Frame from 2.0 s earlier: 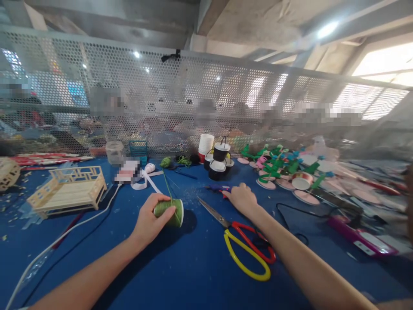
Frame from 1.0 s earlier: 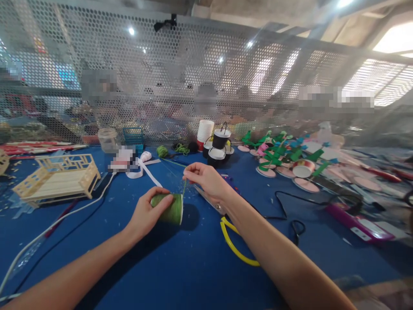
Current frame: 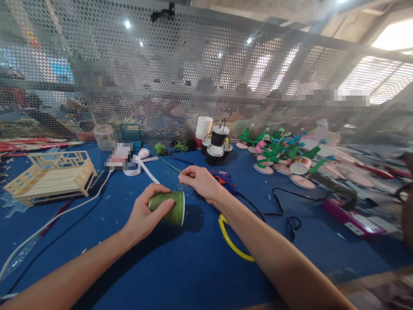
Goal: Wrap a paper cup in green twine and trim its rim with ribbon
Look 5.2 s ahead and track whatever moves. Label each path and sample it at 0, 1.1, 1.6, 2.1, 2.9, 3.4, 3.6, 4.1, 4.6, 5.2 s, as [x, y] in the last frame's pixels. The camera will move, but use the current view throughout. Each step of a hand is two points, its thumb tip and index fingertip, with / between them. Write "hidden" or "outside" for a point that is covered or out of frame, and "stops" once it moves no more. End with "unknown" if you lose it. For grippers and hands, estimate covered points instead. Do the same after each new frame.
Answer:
paper cup wrapped in green twine: [169, 208] [164, 199] [170, 195] [171, 193] [177, 202] [176, 201] [176, 201] [175, 206] [178, 211] [175, 211]
green twine strand: [179, 173] [170, 173] [170, 173] [170, 173] [170, 173] [170, 173] [170, 173] [170, 173] [177, 185] [167, 172]
left hand: [170, 199]/[170, 194] [165, 190]/[163, 188] [174, 199]/[168, 184] [181, 193]/[175, 183] [182, 200]/[177, 193] [183, 204]/[177, 190] [184, 207]/[178, 190] [181, 202]/[181, 190] [187, 209]/[181, 199] [182, 200]/[179, 199]
right hand: [178, 177]/[180, 178] [187, 172]/[186, 177] [178, 196]/[180, 200] [179, 200]/[176, 200] [186, 193]/[188, 201] [202, 175]/[204, 188] [189, 185]/[192, 199] [185, 200]/[186, 208] [177, 183]/[176, 192] [226, 166]/[227, 172]

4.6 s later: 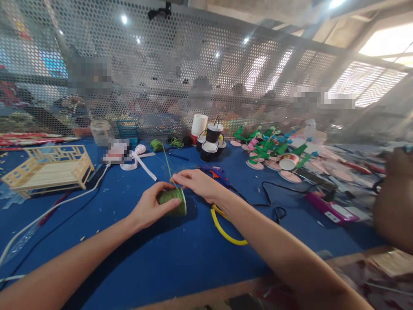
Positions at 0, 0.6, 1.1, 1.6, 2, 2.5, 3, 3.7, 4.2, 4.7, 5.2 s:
paper cup wrapped in green twine: [172, 201] [169, 202] [168, 200] [163, 195] [161, 192] [161, 193] [161, 192] [162, 193] [162, 193] stops
blue hot glue gun: [217, 174] [217, 174] [216, 160] [208, 177] [203, 190] [201, 193] [201, 193] [202, 193] [203, 192] [202, 189] [202, 187]
green twine strand: [171, 176] [160, 166] stops
left hand: [180, 198]/[175, 191] [176, 191]/[173, 191] [173, 191]/[171, 189] [168, 184]/[167, 185] [165, 179]/[165, 183] [166, 180]/[165, 183] [166, 180]/[165, 183] [167, 182]/[165, 183] [167, 183]/[165, 183] [168, 186]/[166, 183] [169, 188]/[167, 184]
right hand: [171, 176]/[171, 184] [219, 161]/[219, 167] [219, 170]/[220, 164] [202, 192]/[202, 196] [200, 202]/[210, 208] [201, 203]/[207, 208] [201, 202]/[206, 207] [203, 203]/[211, 210] [202, 202]/[214, 209] [201, 200]/[212, 207] [201, 199]/[214, 206]

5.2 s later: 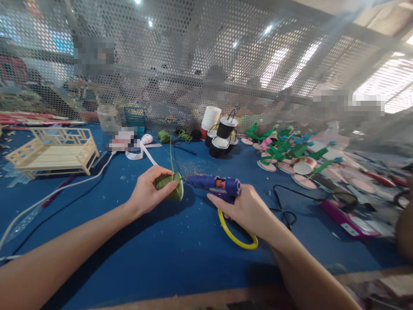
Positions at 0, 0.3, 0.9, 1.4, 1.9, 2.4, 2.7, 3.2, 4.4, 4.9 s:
blue hot glue gun: [217, 184] [217, 182] [217, 184] [219, 186] [217, 190] [214, 192] [221, 179] [222, 169] [231, 174] [231, 174]
green twine strand: [172, 158] [172, 158] [172, 158] [172, 158] [172, 158] [172, 158] [172, 158] [172, 158] [173, 165] [176, 165]
left hand: [175, 181]/[173, 177] [176, 183]/[175, 177] [176, 182]/[174, 176] [172, 175]/[169, 173] [171, 173]/[169, 173] [169, 170]/[168, 173] [169, 170]/[168, 173] [171, 174]/[169, 174] [182, 188]/[174, 179] [182, 189]/[172, 176]
right hand: [210, 195]/[224, 204] [210, 192]/[224, 204] [209, 194]/[224, 204] [210, 197]/[217, 205] [209, 200]/[217, 208] [210, 203]/[221, 212] [212, 194]/[220, 199] [216, 168]/[227, 176] [175, 170]/[174, 182] [177, 169]/[180, 180]

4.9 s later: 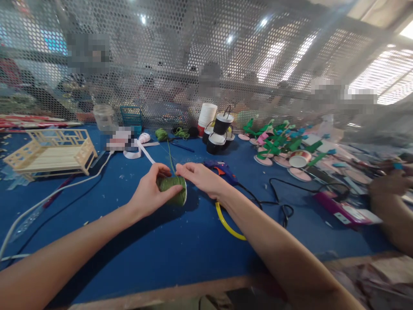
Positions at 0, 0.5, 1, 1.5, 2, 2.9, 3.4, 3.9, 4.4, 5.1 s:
green twine strand: [172, 162] [176, 160] [181, 158] [185, 158] [177, 164] [185, 162] [186, 161] [183, 162] stops
left hand: [180, 185]/[170, 174] [181, 191]/[172, 174] [181, 190]/[173, 177] [180, 178]/[173, 183] [178, 179]/[172, 179] [183, 185]/[176, 184] [182, 187]/[176, 185] [181, 188]/[176, 183] [180, 187]/[175, 181] [179, 185]/[175, 179]
right hand: [174, 167]/[178, 177] [179, 162]/[181, 174] [184, 157]/[184, 158] [188, 154]/[192, 152] [184, 160]/[184, 187] [184, 168]/[186, 170] [184, 166]/[186, 169] [181, 168]/[184, 172] [180, 171]/[183, 175] [180, 171]/[182, 176]

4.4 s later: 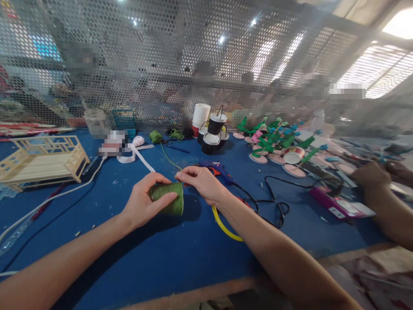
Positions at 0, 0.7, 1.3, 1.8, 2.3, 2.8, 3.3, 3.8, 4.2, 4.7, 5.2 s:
paper cup wrapped in green twine: [168, 198] [168, 196] [166, 194] [162, 187] [162, 183] [164, 186] [165, 189] [165, 190] [162, 189] stops
blue hot glue gun: [217, 170] [217, 170] [217, 170] [217, 170] [217, 170] [217, 170] [217, 170] [215, 169] [212, 153] [210, 178] [208, 185]
green twine strand: [174, 166] [174, 167] [169, 168] [162, 161] stops
left hand: [174, 192]/[169, 186] [173, 190]/[168, 184] [170, 182]/[166, 182] [167, 179]/[162, 177] [164, 173]/[166, 174] [172, 184]/[168, 173] [169, 179]/[168, 180] [171, 181]/[169, 182] [170, 179]/[165, 181] [166, 175]/[164, 184] [167, 175]/[164, 185]
right hand: [173, 176]/[177, 179] [173, 176]/[177, 180] [176, 176]/[178, 179] [171, 189]/[173, 191] [176, 190]/[178, 193] [177, 192]/[177, 193] [188, 167]/[195, 181] [221, 175]/[221, 175] [211, 165]/[212, 164] [202, 191]/[206, 195] [202, 197]/[210, 201]

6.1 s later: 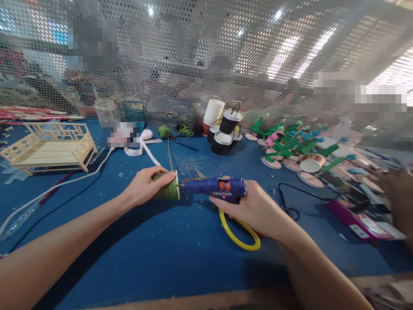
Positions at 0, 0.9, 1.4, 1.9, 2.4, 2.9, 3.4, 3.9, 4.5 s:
blue hot glue gun: [221, 187] [222, 185] [222, 181] [222, 177] [221, 176] [222, 177] [222, 176] [222, 180] [224, 186]
right hand: [212, 198]/[217, 201] [213, 197]/[222, 202] [212, 193]/[230, 201] [211, 187]/[225, 198] [210, 187]/[225, 198] [210, 188]/[225, 199] [210, 188]/[225, 197] [211, 192]/[226, 201] [212, 198]/[222, 204]

